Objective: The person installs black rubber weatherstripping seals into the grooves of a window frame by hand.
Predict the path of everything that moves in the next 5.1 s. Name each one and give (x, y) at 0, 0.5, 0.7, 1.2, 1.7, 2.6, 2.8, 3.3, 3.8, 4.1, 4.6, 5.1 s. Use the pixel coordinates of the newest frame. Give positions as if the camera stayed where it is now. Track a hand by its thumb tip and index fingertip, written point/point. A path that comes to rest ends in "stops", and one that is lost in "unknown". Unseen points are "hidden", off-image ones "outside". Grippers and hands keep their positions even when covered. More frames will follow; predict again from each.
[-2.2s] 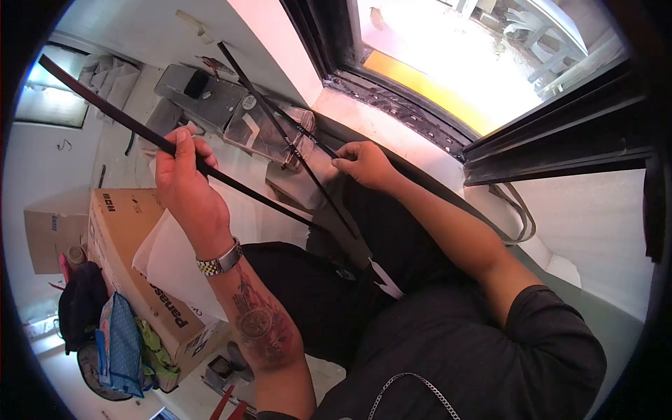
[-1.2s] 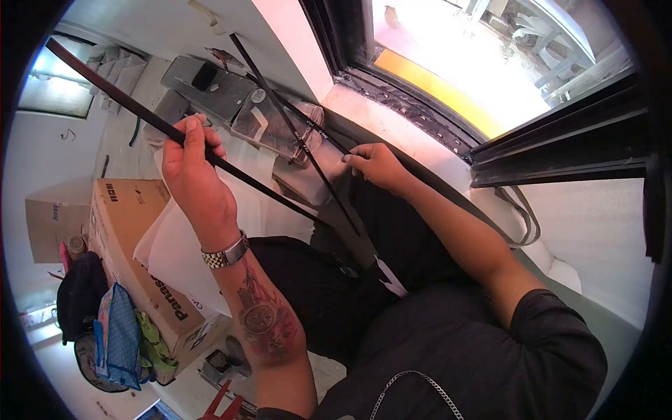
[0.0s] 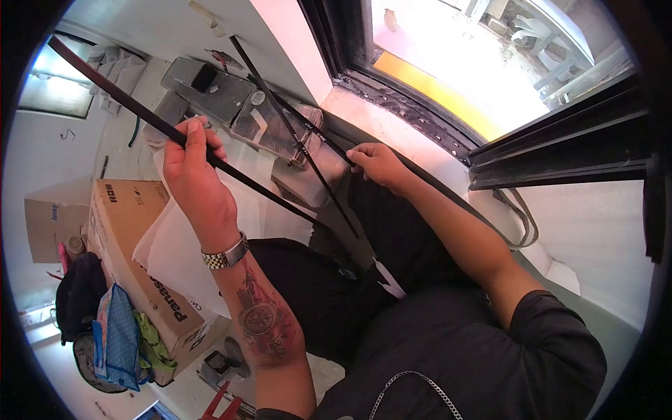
long black rubber seal strip: (193, 146) (197, 147) (200, 145) (198, 146) (176, 149) (172, 145) (172, 142) (174, 140) stops
long black seal strip with white writing: (301, 146) (301, 146) (301, 146) (304, 151) (289, 140) (339, 82) (338, 78) (340, 74) (348, 68) (351, 65) (357, 59) (359, 59)
left hand: (191, 122)/(201, 119) (194, 122)/(203, 117) (198, 121)/(206, 117) (200, 123)/(207, 119) (178, 130)/(188, 128) (179, 130)/(191, 129) (182, 127)/(193, 127) (182, 125)/(194, 127) (185, 125)/(195, 127) stops
right hand: (349, 153)/(348, 162) (362, 132)/(364, 151) (358, 130)/(362, 143) (312, 168)/(319, 164) (300, 185)/(311, 179) (319, 136)/(303, 132) (319, 135)/(303, 133) (322, 135)/(307, 133) (331, 132)/(313, 132) unknown

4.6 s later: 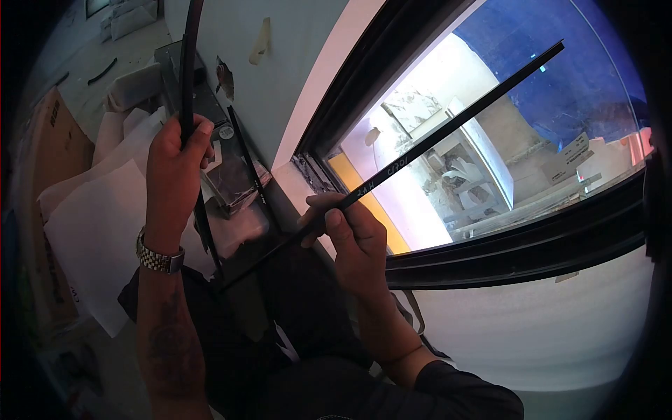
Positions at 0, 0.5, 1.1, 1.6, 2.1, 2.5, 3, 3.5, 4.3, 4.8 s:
long black rubber seal strip: (187, 124) (189, 123) (188, 125) (188, 125) (188, 129) (207, 126) (182, 131) (179, 128) (220, 147) (234, 145)
long black seal strip with white writing: (383, 175) (383, 176) (384, 174) (381, 176) (310, 183) (210, 137) (191, 139) (188, 136) (216, 155) (244, 160)
shorter black rubber seal strip: (252, 171) (252, 171) (252, 171) (252, 171) (252, 171) (252, 171) (252, 152) (243, 150) (226, 162) (274, 150)
left hand: (208, 122)/(210, 130) (208, 123)/(210, 130) (208, 122)/(211, 130) (209, 122)/(212, 130) (209, 121)/(212, 129) (222, 120)/(233, 124) (192, 116)/(203, 126) (192, 115)/(204, 120) (236, 134)/(236, 139) (251, 140)/(263, 152)
right hand: (330, 212)/(312, 203) (331, 214)/(312, 204) (330, 213)/(311, 203) (329, 214)/(311, 204) (299, 208)/(286, 205) (231, 207)/(234, 210) (249, 201)/(264, 191) (244, 197)/(248, 196) (236, 215)/(236, 208) (260, 200)/(252, 193)

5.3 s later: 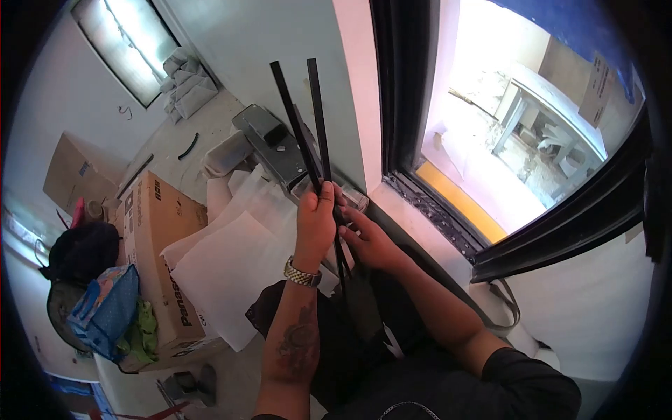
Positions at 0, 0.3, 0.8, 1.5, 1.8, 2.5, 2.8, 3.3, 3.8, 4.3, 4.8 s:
long black rubber seal strip: (315, 181) (319, 184) (343, 150) (354, 173) (337, 192) (307, 202) (308, 205) (308, 203) (314, 218) stops
long black seal strip with white writing: (327, 176) (319, 181) (343, 145) (355, 178) (356, 194) (455, 137) (435, 89) (413, 96) (404, 27) (403, 20) (407, 24)
shorter black rubber seal strip: (328, 194) (323, 194) (326, 178) (288, 198) (292, 191) (277, 189) stops
left hand: (325, 182)/(339, 191) (329, 182)/(337, 187) (340, 191)/(338, 175) (303, 176)/(290, 157) (327, 194)/(318, 182) (295, 174)/(306, 186) (293, 174)/(303, 185) (297, 174)/(305, 186) (298, 175)/(307, 186) stops
right hand: (342, 227)/(340, 214) (338, 192)/(347, 174) (337, 125)/(318, 132) (348, 158)/(335, 167) (344, 204)/(332, 205) unknown

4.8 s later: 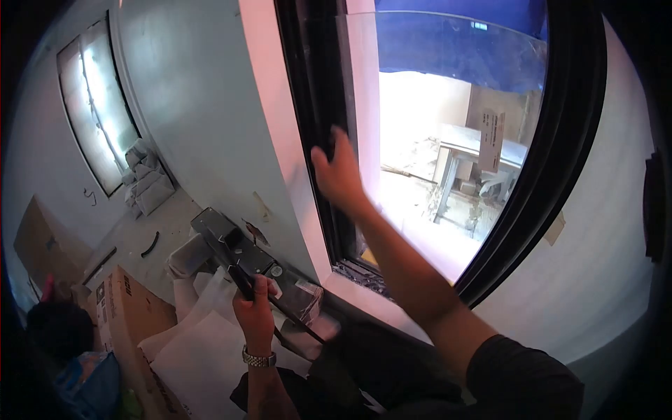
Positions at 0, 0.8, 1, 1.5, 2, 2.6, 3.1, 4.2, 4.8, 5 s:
long black rubber seal strip: (279, 307) (277, 299) (276, 300) (280, 299) (282, 299) (282, 301) (282, 301) (289, 307) (299, 312) (293, 307)
long black seal strip with white writing: (328, 142) (336, 191) (336, 201) stops
shorter black rubber seal strip: (246, 286) (247, 287) (244, 289) (247, 289) (250, 289) (249, 293) (251, 295) (250, 296) (259, 300) (257, 299)
left hand: (260, 277)/(269, 286) (259, 275)/(267, 282) (257, 276)/(266, 282) (260, 276)/(268, 281) (262, 276)/(270, 281) (260, 277)/(270, 282) (261, 276)/(270, 282) (256, 291)/(261, 270) (263, 283)/(268, 273) (265, 285)/(267, 273)
right hand: (318, 154)/(334, 134) (341, 255)/(346, 249) (345, 258)/(349, 254) (313, 321)/(310, 321) (315, 333)/(316, 333) (316, 334)/(316, 334) (315, 335)/(314, 334) (400, 313)/(402, 310) (409, 314)/(411, 312) (410, 338)/(410, 334)

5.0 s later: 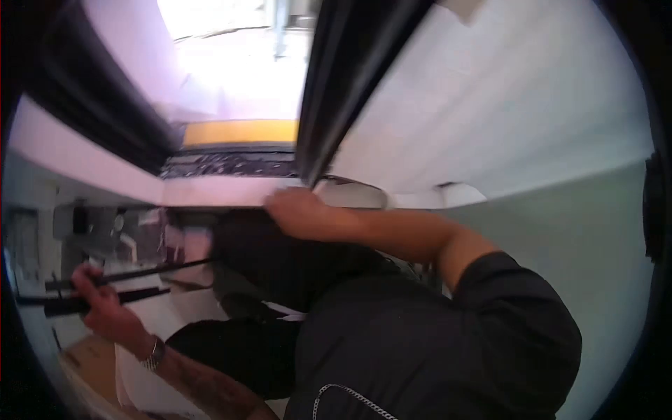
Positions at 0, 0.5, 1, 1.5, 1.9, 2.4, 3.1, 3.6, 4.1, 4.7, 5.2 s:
long black rubber seal strip: (128, 275) (120, 263) (93, 244) (111, 258) (115, 255) (119, 253) (119, 256) (124, 256) (122, 257) (114, 213) hidden
shorter black rubber seal strip: (94, 301) (92, 285) (104, 261) (125, 154) (245, 148) (235, 121) (235, 134) (252, 155) (254, 158) (122, 211) (98, 197)
left hand: (87, 279)/(82, 263) (96, 253)/(102, 251) (117, 249)/(100, 243) (105, 250)/(103, 244) (108, 246)/(114, 249) (112, 244)/(117, 245) (115, 244)/(117, 246) (117, 244)/(119, 245) (116, 244)/(118, 248) (124, 244)/(109, 223) (127, 235)/(101, 220)
right hand: (281, 215)/(278, 209) (248, 246)/(249, 235) (96, 276)/(90, 257) (106, 148)/(118, 187) (222, 115)/(236, 157) (219, 92)/(222, 143) (211, 111)/(221, 139) (220, 150)/(242, 173) (221, 157)/(241, 176) (104, 221)/(106, 233) (104, 203)/(96, 202)

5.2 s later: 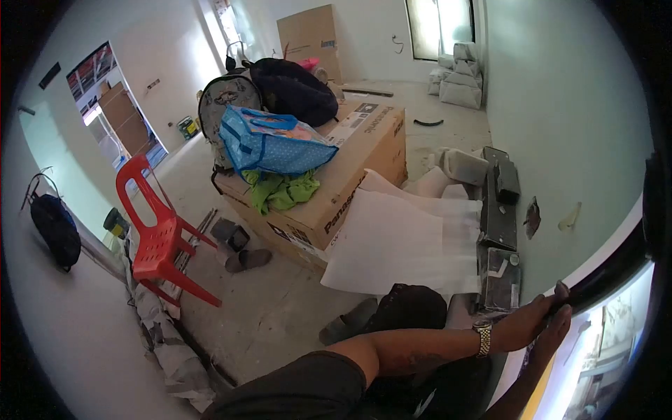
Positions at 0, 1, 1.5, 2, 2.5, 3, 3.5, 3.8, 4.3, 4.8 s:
long black rubber seal strip: hidden hidden hidden hidden hidden hidden (644, 241) (640, 244) (624, 258) (593, 276)
shorter black rubber seal strip: (567, 298) hidden hidden (536, 253) (534, 264) stops

